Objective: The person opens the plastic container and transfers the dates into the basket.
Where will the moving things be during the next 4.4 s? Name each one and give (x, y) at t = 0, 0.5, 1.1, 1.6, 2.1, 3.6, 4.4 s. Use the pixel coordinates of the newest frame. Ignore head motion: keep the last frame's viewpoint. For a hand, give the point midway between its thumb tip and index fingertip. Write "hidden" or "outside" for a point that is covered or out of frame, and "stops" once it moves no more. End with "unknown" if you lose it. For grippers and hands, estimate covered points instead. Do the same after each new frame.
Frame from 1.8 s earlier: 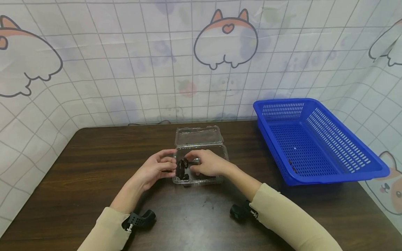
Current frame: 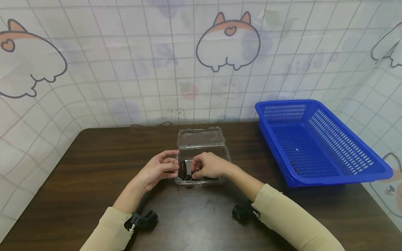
small dark red date: (193, 172) (196, 166) (201, 159) (213, 153) (228, 148) (278, 140) (293, 143)
right hand: (192, 173) (193, 167) (198, 160) (210, 154) (224, 149) (272, 141) (287, 144)

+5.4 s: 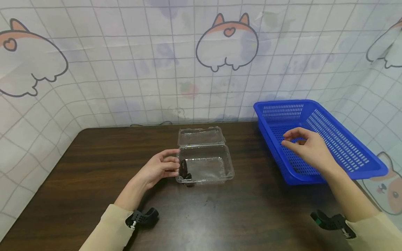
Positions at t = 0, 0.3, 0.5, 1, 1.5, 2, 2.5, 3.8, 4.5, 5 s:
right hand: (280, 140) (266, 135) (255, 136) (228, 143) (207, 151) (196, 158) (190, 161) (188, 165) (187, 164) (189, 162)

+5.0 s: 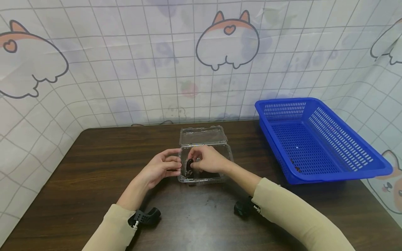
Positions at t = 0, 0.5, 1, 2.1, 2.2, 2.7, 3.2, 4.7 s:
long dark brown date: (189, 165) (196, 158) (206, 154) (243, 143) (248, 141) (269, 134) (287, 135) (294, 162)
right hand: (190, 161) (196, 156) (206, 151) (242, 142) (247, 139) (268, 132) (286, 133) (281, 139)

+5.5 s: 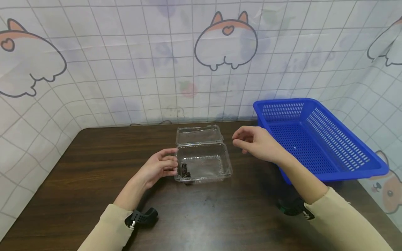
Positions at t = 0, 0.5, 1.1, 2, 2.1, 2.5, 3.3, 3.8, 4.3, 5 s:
dark brown date: (184, 169) (184, 169) (184, 169) (185, 167) (185, 167) (185, 167) (186, 163) (196, 155) (211, 147) (241, 141)
right hand: (231, 142) (210, 150) (194, 159) (184, 165) (184, 165) (185, 166) (185, 160) (196, 152) (210, 146) (238, 138)

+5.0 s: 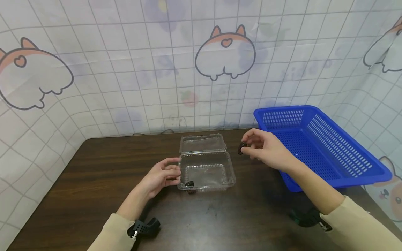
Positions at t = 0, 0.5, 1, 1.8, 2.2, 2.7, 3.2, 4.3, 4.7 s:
dark brown date: (242, 147) (269, 140) (286, 147) (297, 162) (293, 169) stops
right hand: (239, 145) (266, 139) (282, 145) (293, 157) (289, 156) (260, 151) (230, 156) (196, 173) (193, 176)

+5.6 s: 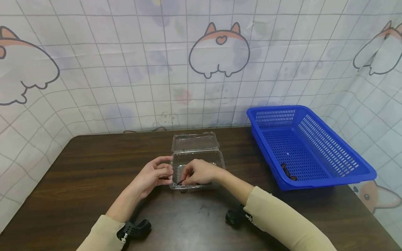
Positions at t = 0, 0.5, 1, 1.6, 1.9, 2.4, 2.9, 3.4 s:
short dark brown date: (180, 183) (180, 183) (180, 182) (182, 182) (182, 180) (185, 170) (195, 158) (208, 150)
right hand: (183, 181) (182, 181) (182, 181) (183, 179) (183, 175) (186, 167) (194, 156) (208, 147)

